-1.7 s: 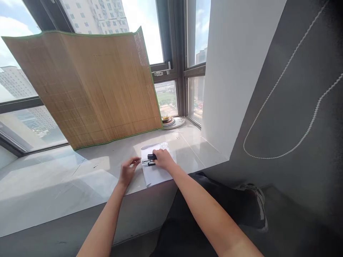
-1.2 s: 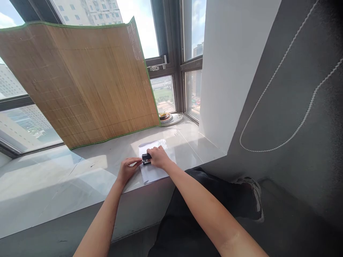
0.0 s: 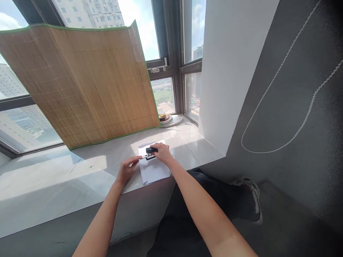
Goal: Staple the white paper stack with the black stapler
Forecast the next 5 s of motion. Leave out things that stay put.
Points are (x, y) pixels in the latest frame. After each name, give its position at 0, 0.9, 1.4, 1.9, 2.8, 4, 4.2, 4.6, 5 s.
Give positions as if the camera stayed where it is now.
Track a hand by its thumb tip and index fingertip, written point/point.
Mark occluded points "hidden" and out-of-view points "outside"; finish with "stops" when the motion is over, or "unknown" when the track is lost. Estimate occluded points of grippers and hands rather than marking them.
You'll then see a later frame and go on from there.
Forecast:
black stapler: (152, 153) (149, 157) (173, 146) (170, 148) (168, 147) (167, 147) (166, 148) (167, 146) (173, 142)
left hand: (139, 161)/(142, 159) (141, 161)/(139, 158) (144, 165)/(146, 161) (143, 163)/(145, 161) (163, 164)/(165, 154) (163, 164)/(166, 154) (163, 164)/(166, 154) (163, 163)/(166, 154) (163, 164)/(164, 157)
right hand: (152, 153)/(149, 149) (150, 156)/(145, 155) (175, 146)/(170, 144) (168, 149)/(165, 145) (166, 145)/(162, 145) (167, 145)/(162, 147) (167, 146)/(163, 149) (168, 148)/(162, 146) (175, 144)/(173, 140)

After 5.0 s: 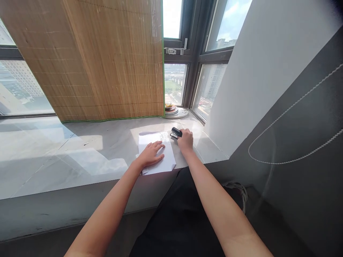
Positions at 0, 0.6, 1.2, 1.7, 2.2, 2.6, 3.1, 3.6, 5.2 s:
black stapler: (176, 134) (153, 144) (170, 142) (117, 151) stops
white paper stack: (157, 153) (157, 153) (172, 152) (179, 151) (164, 155) (121, 162) (116, 161) (153, 157) (155, 154)
left hand: (164, 155)/(166, 148) (141, 140)/(145, 142) (139, 141)/(142, 141) (139, 141)/(142, 142) (99, 151)/(99, 148) (95, 151)/(97, 150) (92, 150)/(96, 150) (106, 148)/(111, 145) (145, 152)/(144, 143)
right hand: (180, 137)/(178, 132) (156, 146)/(154, 141) (172, 144)/(170, 138) (184, 130)/(181, 129) (161, 137)/(158, 134) (121, 141)/(119, 137) (120, 147)/(114, 147) (152, 144)/(147, 144) (167, 134)/(165, 140)

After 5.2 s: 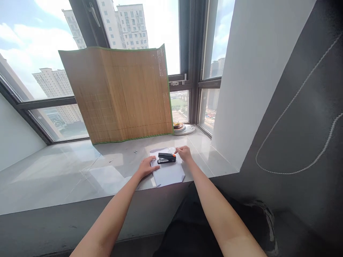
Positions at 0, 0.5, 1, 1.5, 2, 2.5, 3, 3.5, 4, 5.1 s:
black stapler: (167, 158) (167, 158) (165, 158) (152, 158) (154, 155) (166, 158) stops
small metal staple strip: (136, 152) (136, 152) (136, 152) (136, 152) (136, 152) (136, 152) (136, 152) (136, 152) (136, 152) (140, 158)
small metal staple strip: hidden hidden hidden hidden (140, 164) hidden hidden hidden (185, 150) (186, 145)
left hand: (159, 167)/(157, 159) (150, 155)/(153, 156) (146, 153)/(150, 154) (134, 159)/(142, 156) (139, 160)/(141, 156) (142, 155)/(145, 156) (156, 160)/(155, 155) (157, 160)/(156, 156) (150, 156)/(153, 159) (137, 156)/(139, 152)
right hand: (177, 149)/(175, 155) (176, 153)/(177, 158) (167, 160)/(166, 156) (156, 160)/(153, 160) (158, 158)/(155, 157) (166, 163)/(165, 158) (155, 162)/(151, 161) (157, 160)/(157, 163) (187, 151)/(186, 151) (179, 156)/(176, 155)

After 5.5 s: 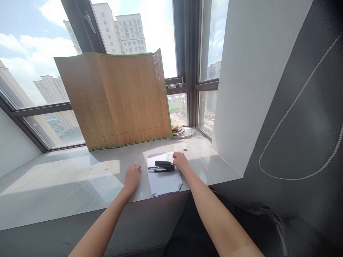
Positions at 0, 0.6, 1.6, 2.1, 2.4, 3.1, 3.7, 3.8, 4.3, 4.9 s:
black stapler: (164, 166) (163, 168) (163, 168) (163, 167) (163, 168) (167, 166) (161, 169) (162, 168) (181, 156) (179, 158)
left hand: (138, 168)/(141, 168) (150, 168)/(153, 166) (154, 172)/(155, 172) (152, 170)/(154, 171) (152, 171)/(154, 171) (152, 170)/(152, 168) (151, 172)/(150, 169) (152, 171)/(150, 169) (154, 172)/(155, 170) (154, 174)/(157, 172)
right hand: (176, 160)/(173, 160) (163, 170)/(161, 164) (164, 170)/(161, 165) (163, 169)/(160, 164) (163, 169)/(160, 164) (165, 169)/(161, 163) (157, 173)/(155, 168) (159, 172)/(157, 167) (184, 158)/(179, 154) (182, 162)/(176, 158)

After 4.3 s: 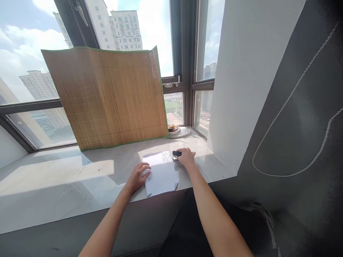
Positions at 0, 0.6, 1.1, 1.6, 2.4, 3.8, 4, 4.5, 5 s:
black stapler: (177, 155) (175, 158) (173, 159) (174, 159) (172, 159) stops
left hand: (149, 171)/(151, 170) (150, 174)/(153, 172) (151, 173)/(155, 171) (165, 180)/(170, 169) (167, 179)/(172, 167) (167, 178)/(170, 164) (167, 178)/(171, 164) (167, 178)/(172, 167) (167, 178)/(172, 167)
right hand: (180, 158)/(175, 153) (178, 161)/(172, 157) (172, 162)/(170, 158) (170, 159)/(168, 157) stops

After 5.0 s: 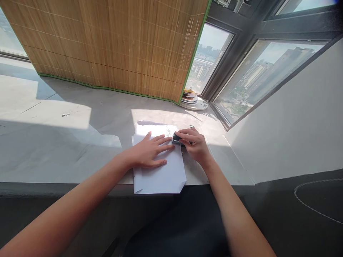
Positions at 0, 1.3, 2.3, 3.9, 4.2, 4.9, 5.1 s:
black stapler: (178, 138) (177, 139) (196, 134) (204, 148) (118, 134) stops
white paper stack: (159, 160) (159, 160) (159, 160) (196, 159) (193, 156) (128, 145) (118, 146)
left hand: (166, 161)/(176, 148) (166, 161)/(175, 148) (165, 149)/(170, 133) (131, 125)/(126, 121) (131, 126)/(125, 120) (82, 132)/(88, 124) (85, 130)/(90, 125)
right hand: (180, 138)/(173, 134) (180, 140)/(170, 136) (191, 135)/(192, 130) (190, 141)/(193, 140) (193, 132)/(189, 128) (130, 121)/(132, 113) (119, 120)/(121, 109)

